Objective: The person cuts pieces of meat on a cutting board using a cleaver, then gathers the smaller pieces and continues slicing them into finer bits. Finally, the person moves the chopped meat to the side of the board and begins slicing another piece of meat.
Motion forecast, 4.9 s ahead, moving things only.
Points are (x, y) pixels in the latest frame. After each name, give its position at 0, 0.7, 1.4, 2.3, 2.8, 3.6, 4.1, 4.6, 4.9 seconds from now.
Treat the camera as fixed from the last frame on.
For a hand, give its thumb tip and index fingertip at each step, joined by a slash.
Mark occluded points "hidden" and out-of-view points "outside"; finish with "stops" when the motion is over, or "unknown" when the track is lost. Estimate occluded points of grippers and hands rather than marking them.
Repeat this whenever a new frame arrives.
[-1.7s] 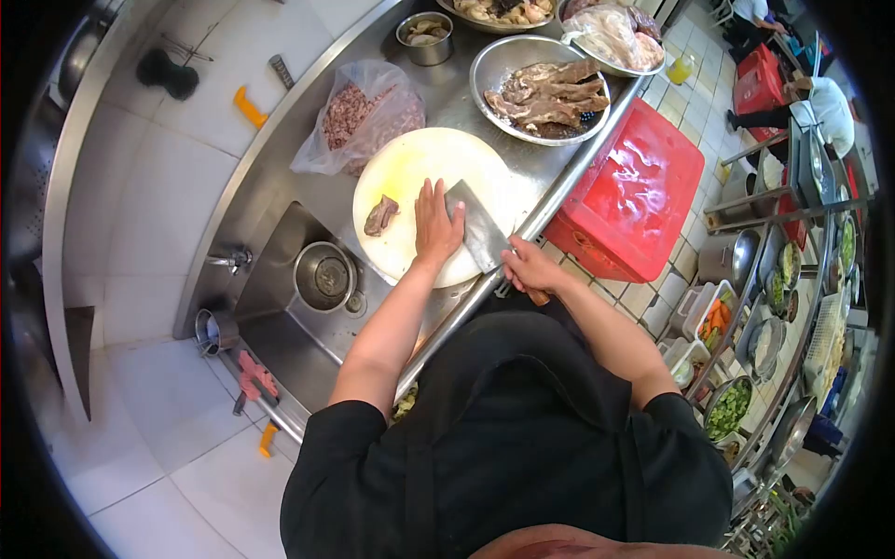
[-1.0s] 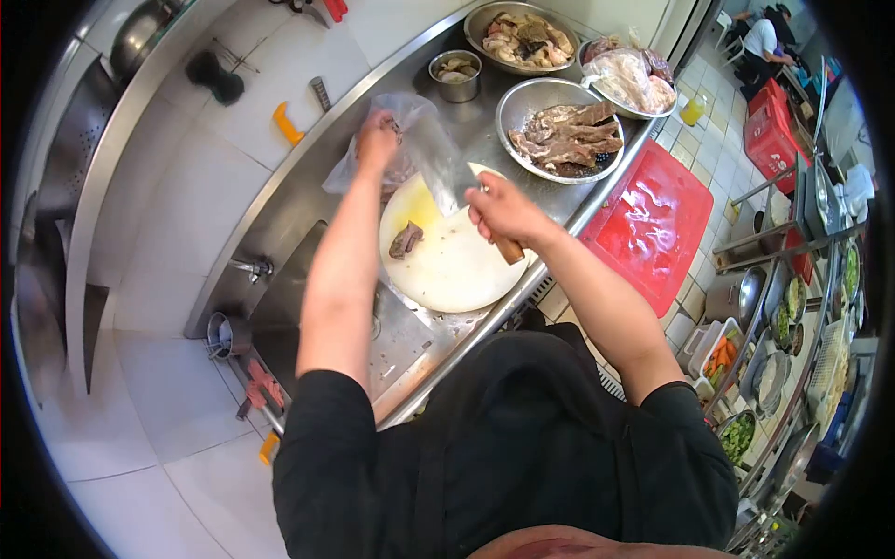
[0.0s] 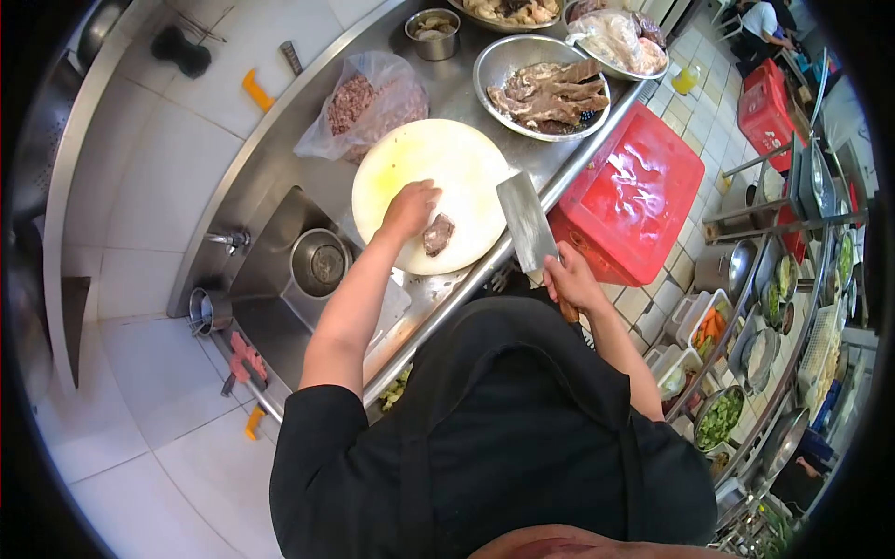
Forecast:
steel cleaver with wooden handle: (530, 229) (567, 241) (531, 231) (496, 228) (483, 221) (465, 218) stops
chunk of cooked meat: (438, 235) (438, 235) (447, 232) (444, 202) (447, 209) (445, 216) stops
left hand: (431, 199)/(435, 186) (347, 107)/(351, 97) (447, 239)/(436, 221) (448, 204)/(436, 200) (437, 211)/(439, 193) (442, 218)/(439, 200) (441, 215)/(439, 201) stops
right hand: (545, 253)/(543, 255) (577, 267)/(577, 272) (548, 254)/(546, 257) (517, 252)/(516, 248) (505, 248)/(511, 240) (488, 246)/(497, 241) stops

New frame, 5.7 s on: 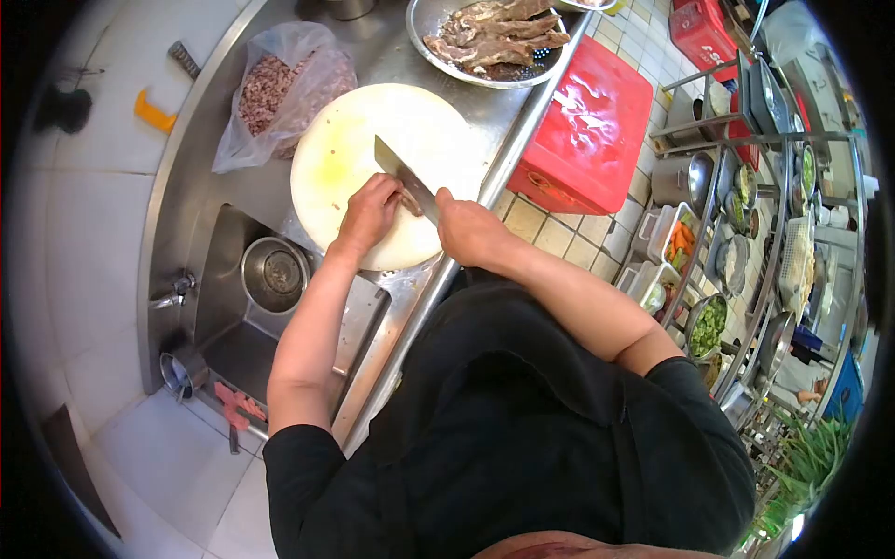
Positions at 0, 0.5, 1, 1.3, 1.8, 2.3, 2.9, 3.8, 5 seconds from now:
steel cleaver with wooden handle: (411, 183) (404, 181) (416, 193) (462, 233) (451, 199) (441, 200) (423, 188) (438, 197) (459, 199)
chunk of cooked meat: (407, 200) (408, 195) (412, 197) (406, 184) (420, 201) (417, 201) (416, 198) (421, 210) (436, 204)
left hand: (398, 192)/(400, 183) (397, 191)/(399, 184) (419, 211)/(408, 187) (397, 207)/(379, 188) (410, 200)/(414, 181) (412, 200)/(410, 183) (411, 200)/(409, 183) (393, 220)/(390, 203) (428, 199)/(427, 186)
right hand: (451, 217)/(450, 208) (440, 219)/(438, 211) (449, 225)/(449, 216) (503, 260)/(506, 248) (483, 226)/(488, 217) (479, 234)/(478, 221) (459, 224)/(457, 212) (472, 229)/(478, 219) (493, 233)/(496, 223)

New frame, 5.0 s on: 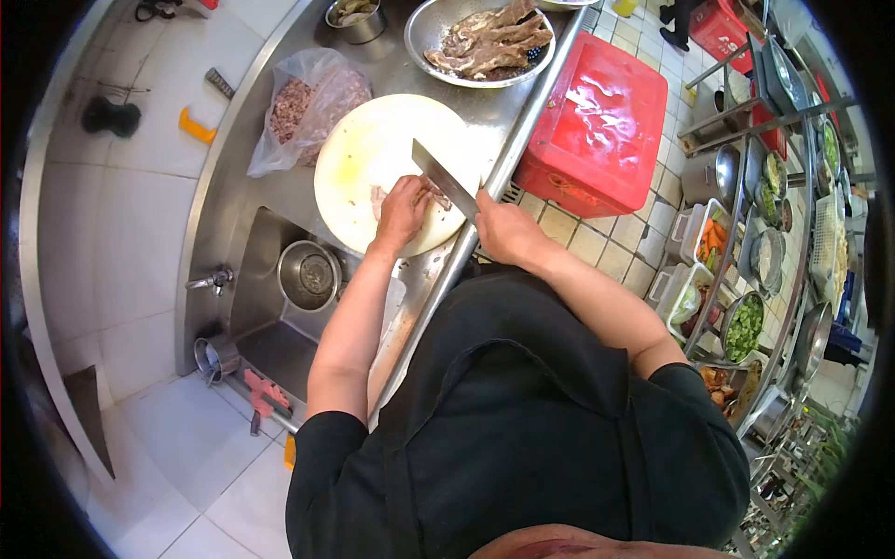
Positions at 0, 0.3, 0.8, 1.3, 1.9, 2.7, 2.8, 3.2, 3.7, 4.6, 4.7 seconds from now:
left hand: (428, 191)/(427, 180) (432, 189)/(433, 179) (435, 186)/(438, 178) (431, 185)/(435, 175) (426, 186)/(431, 176) (426, 187)/(428, 177) (426, 186)/(428, 179) (425, 187)/(428, 179) (432, 208)/(430, 178) stops
right hand: (483, 215)/(487, 207) (485, 212)/(489, 204) (491, 216)/(498, 209) (490, 209)/(499, 204) (483, 208)/(491, 202) (470, 198)/(476, 190) (475, 204)/(481, 196) (470, 207)/(478, 199) (466, 204)/(475, 198) (472, 214)/(480, 206) (469, 211)/(478, 205)

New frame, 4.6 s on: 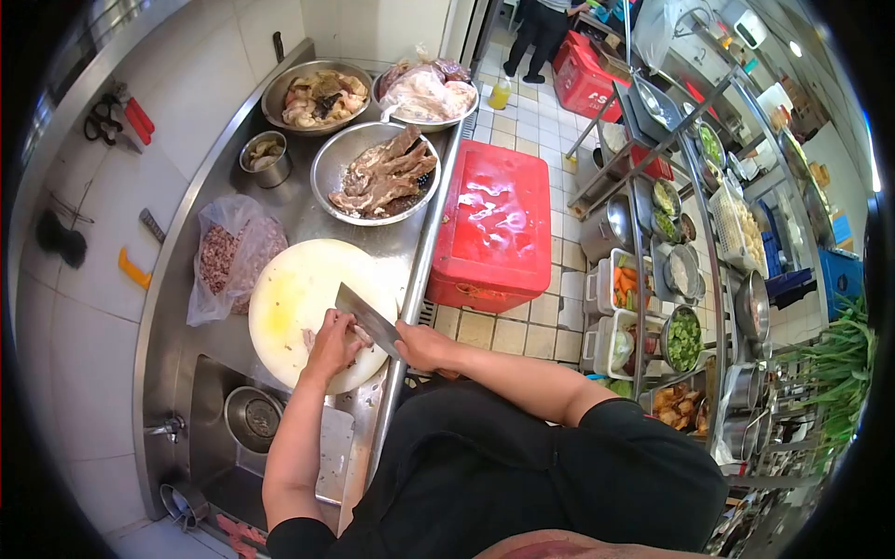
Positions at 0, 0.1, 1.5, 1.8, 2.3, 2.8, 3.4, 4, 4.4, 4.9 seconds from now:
steel cleaver with wooden handle: (372, 323) (370, 321) (363, 319) (363, 316) (375, 329) (358, 317) (402, 301) (406, 312) (383, 313) (374, 315)
chunk of cooked meat: (361, 335) (361, 335) (361, 336) (361, 334) (361, 336) (360, 336) (363, 329) (351, 312) (361, 324) (363, 326)
left hand: (364, 342)/(353, 320) (362, 342)/(353, 320) (362, 343)/(352, 319) (364, 339)/(350, 316) (360, 340)/(350, 318) (359, 341)/(350, 317) (347, 328)/(353, 305) (357, 321)/(345, 306) (373, 338)/(357, 324) (357, 332)/(352, 318)
right hand: (398, 340)/(402, 331) (394, 339)/(400, 331) (388, 337)/(393, 329) (389, 336)/(393, 329) (395, 343)/(403, 335) (381, 338)/(390, 331) (424, 320)/(429, 311) (432, 328)/(436, 319) (415, 326)/(414, 317) (413, 329)/(413, 320)

